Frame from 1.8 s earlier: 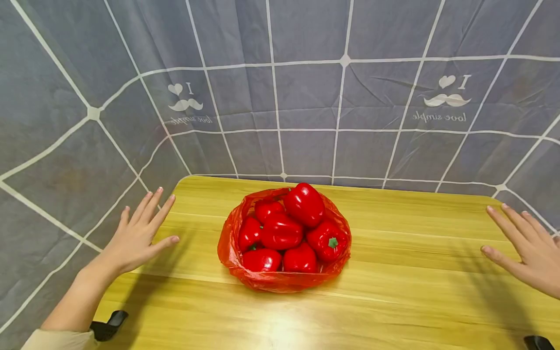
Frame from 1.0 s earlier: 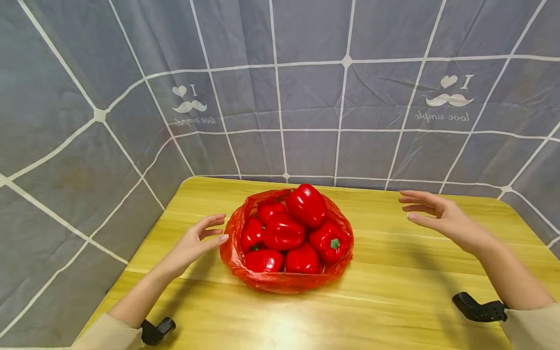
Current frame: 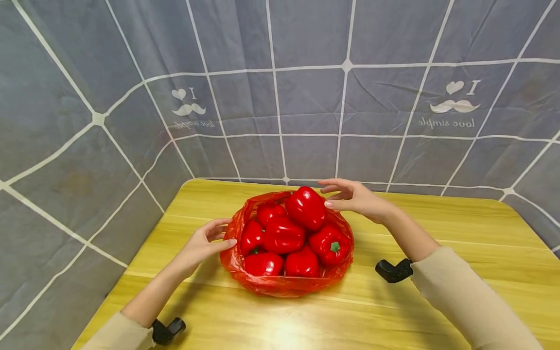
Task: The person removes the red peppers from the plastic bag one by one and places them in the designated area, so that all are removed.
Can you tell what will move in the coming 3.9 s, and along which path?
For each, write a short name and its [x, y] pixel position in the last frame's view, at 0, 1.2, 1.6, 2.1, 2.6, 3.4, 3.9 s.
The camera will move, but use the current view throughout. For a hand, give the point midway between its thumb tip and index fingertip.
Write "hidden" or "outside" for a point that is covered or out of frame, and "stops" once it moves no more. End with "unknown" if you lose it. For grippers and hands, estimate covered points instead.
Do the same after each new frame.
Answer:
red bell pepper: [306, 208] [304, 210] [304, 211] [307, 210] [311, 203] [334, 194] [356, 195]
right hand: [321, 195] [304, 200] [305, 201] [307, 199] [312, 192] [339, 182] [359, 183]

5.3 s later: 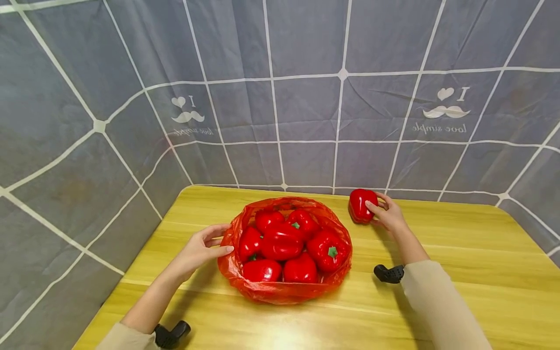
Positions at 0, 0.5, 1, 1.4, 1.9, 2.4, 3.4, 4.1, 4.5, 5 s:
right hand: [369, 198] [371, 195] [380, 190] [373, 200] [349, 227] [329, 242] [315, 247] [314, 249] [318, 247] [323, 243]

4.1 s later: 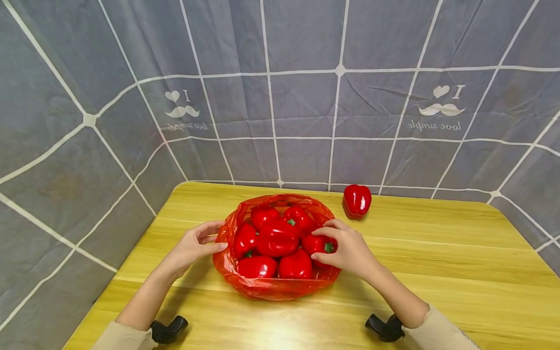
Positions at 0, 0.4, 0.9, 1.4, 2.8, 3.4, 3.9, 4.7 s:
red bell pepper: [319, 245] [322, 244] [324, 242] [326, 240] [390, 215] [397, 223] [395, 219] [386, 209]
right hand: [310, 246] [314, 245] [318, 240] [322, 236] [395, 210] [400, 217] [397, 215] [388, 206]

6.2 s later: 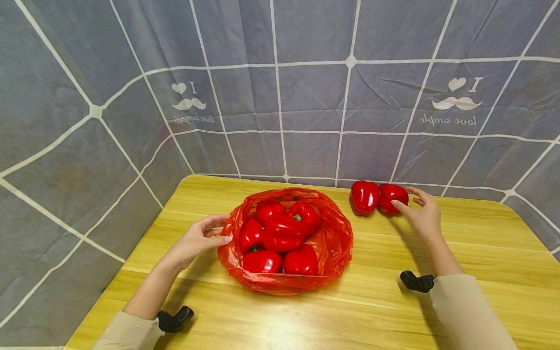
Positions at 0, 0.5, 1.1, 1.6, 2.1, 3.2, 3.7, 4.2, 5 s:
right hand: [399, 194] [393, 192] [340, 207] [310, 216] [292, 223] [284, 228] [284, 229] [286, 228] [290, 223]

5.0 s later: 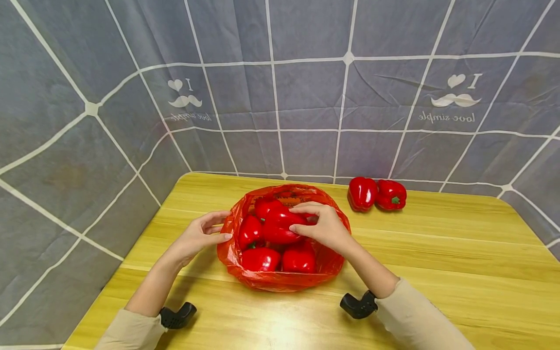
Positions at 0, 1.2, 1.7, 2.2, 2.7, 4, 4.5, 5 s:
red bell pepper: [284, 226] [331, 194] [369, 189] [403, 186] [428, 193] [426, 208] [423, 201] [421, 196]
right hand: [287, 220] [338, 189] [377, 185] [413, 183] [437, 189] [435, 206] [432, 198] [433, 194]

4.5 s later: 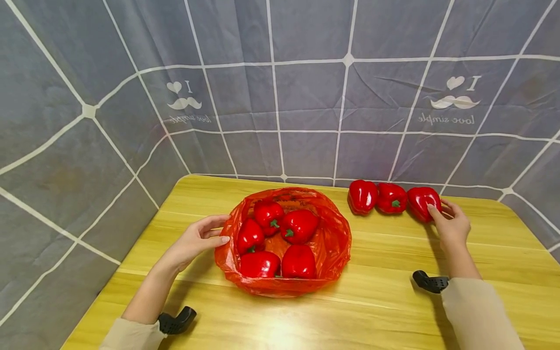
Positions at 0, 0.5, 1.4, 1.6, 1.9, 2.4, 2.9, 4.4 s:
right hand: [433, 202] [434, 197] [436, 202] [434, 203] [422, 203] [382, 215] [328, 235] [295, 261]

